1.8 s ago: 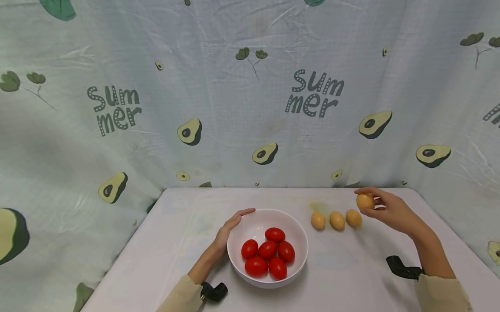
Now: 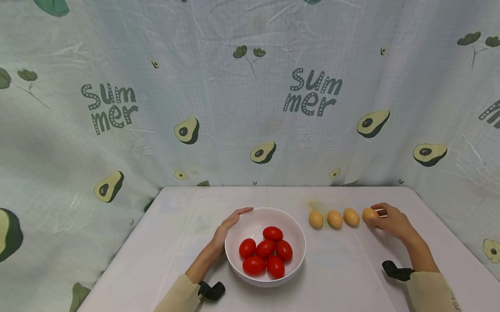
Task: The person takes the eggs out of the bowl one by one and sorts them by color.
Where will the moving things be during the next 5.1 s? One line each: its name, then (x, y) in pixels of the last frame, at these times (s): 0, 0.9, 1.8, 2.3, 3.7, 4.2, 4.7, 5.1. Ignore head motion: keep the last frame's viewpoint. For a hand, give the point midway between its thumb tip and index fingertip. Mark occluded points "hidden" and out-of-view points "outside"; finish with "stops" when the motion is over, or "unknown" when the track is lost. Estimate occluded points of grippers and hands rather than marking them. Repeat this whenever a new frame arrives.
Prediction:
right hand: (368, 214) (370, 213) (353, 198) (336, 195) (266, 224) (246, 249) (244, 262) (244, 268)

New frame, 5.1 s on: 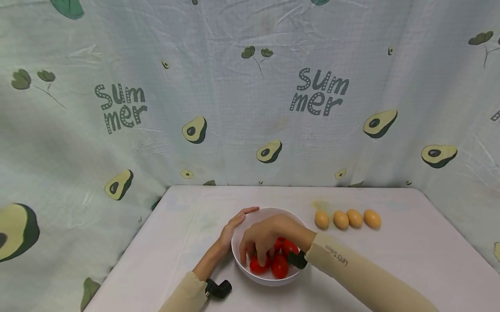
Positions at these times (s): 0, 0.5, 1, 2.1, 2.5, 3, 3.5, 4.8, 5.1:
red egg: (260, 265) (260, 266) (257, 254) (286, 229) (304, 222) (317, 223) (331, 230) (330, 245) (330, 245)
right hand: (251, 266) (253, 267) (251, 256) (277, 228) (295, 222) (310, 225) (323, 231) (322, 247) (321, 247)

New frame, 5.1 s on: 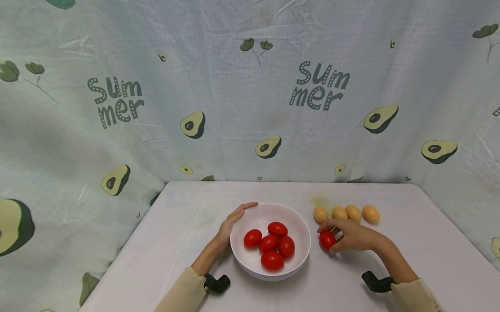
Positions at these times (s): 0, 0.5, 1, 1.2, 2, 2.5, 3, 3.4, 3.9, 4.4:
right hand: (320, 243) (320, 242) (321, 240) (323, 237) (325, 225) (322, 221) (311, 220) (286, 218) (264, 221) (257, 226)

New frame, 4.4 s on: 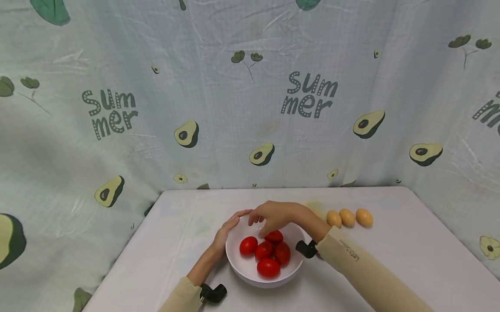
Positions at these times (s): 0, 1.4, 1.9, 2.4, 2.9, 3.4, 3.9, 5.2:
red egg: (273, 237) (272, 238) (269, 238) (271, 234) (274, 230) (292, 227) (312, 228) (342, 234)
right hand: (252, 233) (257, 241) (260, 242) (263, 237) (267, 234) (283, 231) (302, 230) (335, 236)

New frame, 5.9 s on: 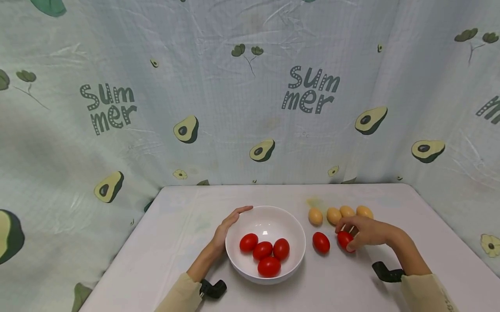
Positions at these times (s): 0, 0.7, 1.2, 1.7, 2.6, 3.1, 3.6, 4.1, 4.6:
right hand: (339, 241) (338, 241) (339, 242) (339, 240) (335, 229) (328, 220) (317, 215) (284, 210) (249, 224)

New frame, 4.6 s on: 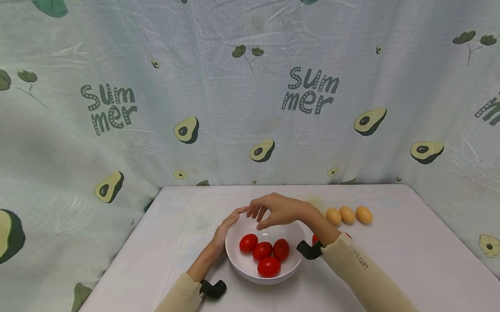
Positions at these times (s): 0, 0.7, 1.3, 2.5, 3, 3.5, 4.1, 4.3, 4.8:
red egg: (248, 243) (246, 244) (246, 245) (257, 225) (268, 216) (291, 213) (321, 212) (331, 213) (350, 221)
right hand: (250, 224) (242, 245) (242, 248) (247, 227) (256, 221) (282, 217) (312, 215) (322, 216) (340, 221)

